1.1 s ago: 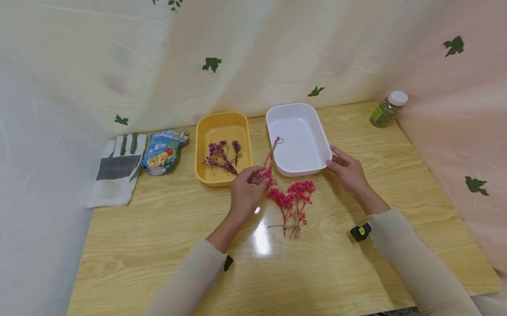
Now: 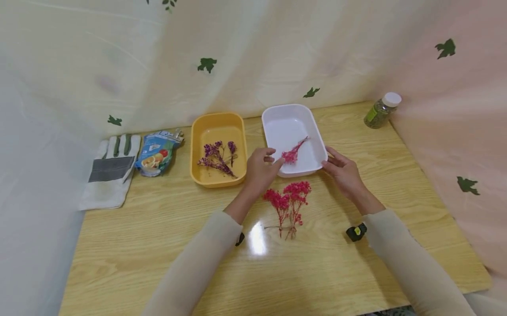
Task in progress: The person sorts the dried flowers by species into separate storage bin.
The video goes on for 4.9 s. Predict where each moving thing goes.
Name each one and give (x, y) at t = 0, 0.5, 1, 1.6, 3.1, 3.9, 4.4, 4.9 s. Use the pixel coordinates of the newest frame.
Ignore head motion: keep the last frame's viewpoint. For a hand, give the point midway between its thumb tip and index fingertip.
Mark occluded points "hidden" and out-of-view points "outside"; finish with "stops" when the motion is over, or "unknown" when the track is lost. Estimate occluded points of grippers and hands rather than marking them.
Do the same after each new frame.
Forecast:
pink dried flower sprig: (279, 205) (279, 205) (281, 206) (273, 201) (281, 146) (283, 157) stops
left hand: (281, 156) (277, 197) (277, 204) (271, 204) (283, 151) (290, 203) (292, 217) (290, 215)

